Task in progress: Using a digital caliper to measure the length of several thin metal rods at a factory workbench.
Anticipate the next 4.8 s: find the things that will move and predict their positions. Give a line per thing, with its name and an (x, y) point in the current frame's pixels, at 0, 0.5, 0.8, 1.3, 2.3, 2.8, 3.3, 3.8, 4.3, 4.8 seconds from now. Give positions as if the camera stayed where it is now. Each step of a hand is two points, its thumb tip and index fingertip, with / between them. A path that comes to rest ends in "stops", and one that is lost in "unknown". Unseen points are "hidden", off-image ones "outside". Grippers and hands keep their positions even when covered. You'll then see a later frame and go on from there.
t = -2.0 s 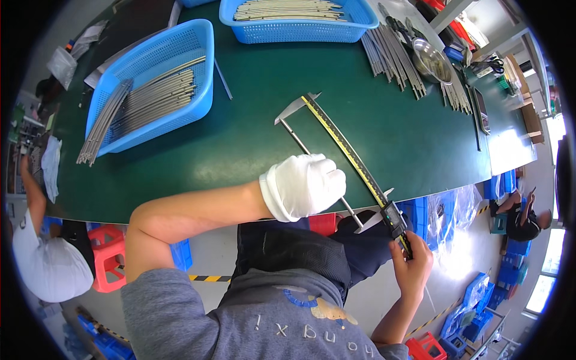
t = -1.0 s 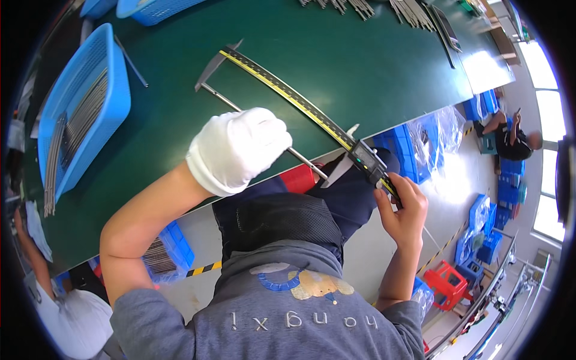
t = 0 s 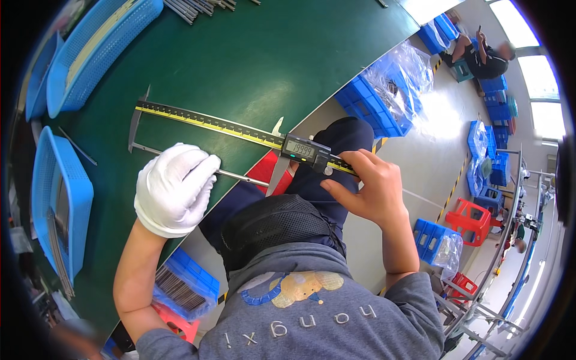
digital caliper: (250, 134) (251, 131) (249, 127) (244, 120) (251, 109) stops
thin metal rod: hidden hidden hidden hidden (37, 168) (213, 146) (208, 147) stops
left hand: (207, 177)/(215, 163) (222, 189)/(225, 162) (250, 197)/(255, 184) (139, 13)/(137, 16) (50, 186)/(47, 172) (218, 159)/(223, 147) (216, 159)/(221, 150) (214, 162)/(218, 154) stops
right hand: (325, 182)/(342, 161) (325, 180)/(343, 162) (327, 173)/(345, 160) (330, 166)/(346, 153) (340, 157)/(347, 139) (341, 157)/(351, 142) (343, 158)/(353, 144) stops

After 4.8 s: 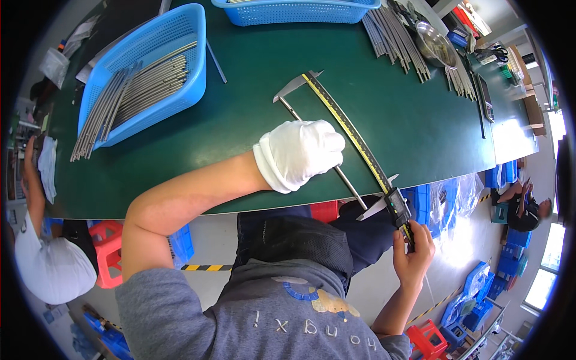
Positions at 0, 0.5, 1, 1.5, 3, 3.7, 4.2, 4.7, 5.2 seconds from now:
thin metal rod: hidden hidden hidden hidden hidden (164, 34) (325, 160) stops
left hand: (321, 163)/(332, 161) (326, 166)/(328, 163) (306, 159)/(326, 157) (309, 157)/(325, 158) outside (179, 37)/(185, 20) (324, 187)/(334, 179) (330, 187)/(337, 180) (330, 189)/(335, 180)

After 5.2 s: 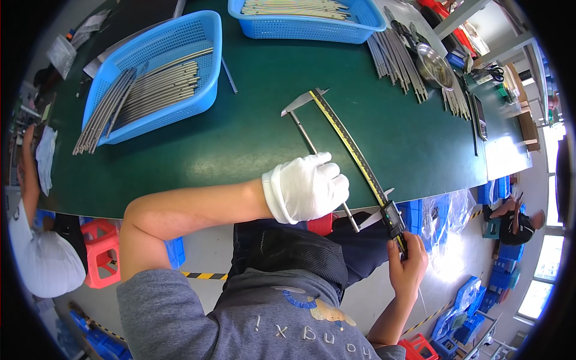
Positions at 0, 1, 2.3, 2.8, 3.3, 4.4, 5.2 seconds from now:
digital caliper: (361, 162) (361, 162) (360, 165) (355, 171) (349, 172) (351, 170) (359, 165)
thin metal rod: (326, 169) (324, 168) (324, 166) (319, 167) (317, 169) (338, 12) hidden
left hand: (329, 201)/(334, 193) (328, 199)/(333, 192) (325, 192)/(338, 188) (317, 188)/(335, 185) (310, 198)/(337, 186) (363, 28)/(369, 25) (149, 70)/(147, 76)

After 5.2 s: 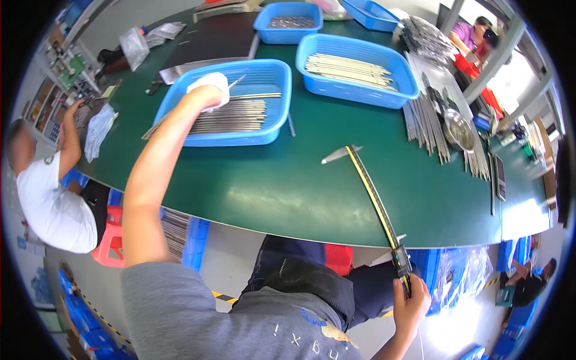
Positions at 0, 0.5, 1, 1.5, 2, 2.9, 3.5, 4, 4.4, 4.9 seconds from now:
digital caliper: (383, 214) (381, 216) (381, 215) (381, 217) (376, 218) (370, 223) (375, 223) (386, 214) (378, 210) (378, 216)
thin metal rod: (218, 94) (355, 218) (352, 211) (351, 209) (345, 210) (341, 211) (373, 134) hidden hidden hidden
left hand: (223, 95)/(220, 100) (351, 238)/(364, 233) (352, 235)/(360, 231) (348, 233)/(360, 229) (337, 223)/(356, 222) (330, 238)/(357, 225) (391, 158)/(421, 159) (376, 83)/(370, 79) (220, 92)/(213, 86) (211, 82)/(211, 76)
right hand: (397, 281)/(408, 277) (394, 283)/(408, 279) (395, 283)/(409, 278) (395, 285)/(408, 279) (390, 287)/(404, 279) (377, 286)/(396, 279) (387, 285)/(399, 279) (398, 283)/(409, 278) (395, 281)/(407, 275) (396, 280)/(408, 273)

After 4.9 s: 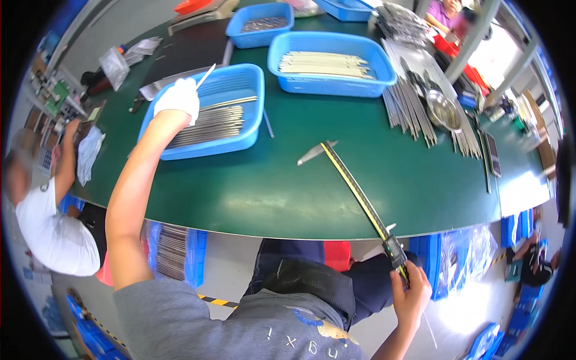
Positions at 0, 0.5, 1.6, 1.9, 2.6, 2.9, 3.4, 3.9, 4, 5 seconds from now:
digital caliper: (369, 209) (376, 208) (372, 211) (368, 211) (365, 216) (368, 212) (373, 211) (374, 198) (374, 198) (378, 206)
thin metal rod: (192, 91) (342, 215) (339, 202) (337, 205) (334, 204) (328, 211) hidden hidden hidden hidden
left hand: (189, 94)/(188, 88) (340, 231)/(344, 229) (329, 212)/(347, 212) (329, 213)/(344, 210) (328, 212)/(344, 208) (332, 216)/(331, 212) (339, 82)/(335, 82) (183, 113)/(185, 108) (180, 122)/(182, 115) (344, 228)/(354, 222)
right hand: (394, 272)/(406, 263) (396, 278)/(407, 274) (390, 280)/(403, 273) (385, 278)/(399, 275) (376, 280)/(396, 269) (384, 278)/(399, 270) (387, 279)/(399, 271) (399, 272)/(410, 266) (399, 272)/(410, 265) (396, 278)/(409, 271)

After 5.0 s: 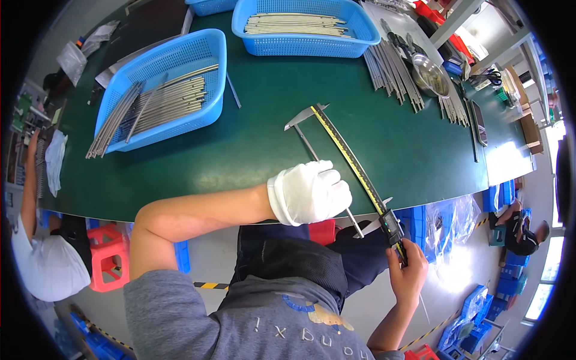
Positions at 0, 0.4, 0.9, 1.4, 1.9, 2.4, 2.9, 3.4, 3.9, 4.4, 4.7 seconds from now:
digital caliper: (362, 175) (361, 175) (360, 175) (360, 175) (359, 177) (357, 182) (351, 184) (351, 184) (346, 182) (355, 168) (350, 175)
thin metal rod: (329, 179) (327, 179) (325, 177) (325, 177) (324, 176) (325, 178) (326, 181) (323, 179) (397, 78) (403, 64) hidden
left hand: (330, 203)/(341, 196) (329, 205)/(339, 197) (323, 199)/(338, 194) (326, 200)/(336, 196) (323, 197)/(334, 194) (321, 196)/(330, 195) (313, 199)/(334, 195) (321, 202)/(322, 198) (396, 97)/(396, 96) (240, 26)/(235, 28) (141, 103)/(141, 98)
right hand: (388, 251)/(401, 242) (389, 250)/(402, 242) (388, 251)/(401, 243) (387, 253)/(400, 242) (388, 256)/(400, 244) (381, 255)/(395, 250) (372, 256)/(390, 248) (376, 252)/(390, 249) (369, 249)/(383, 247) (387, 245)/(398, 237) (381, 247)/(392, 240)

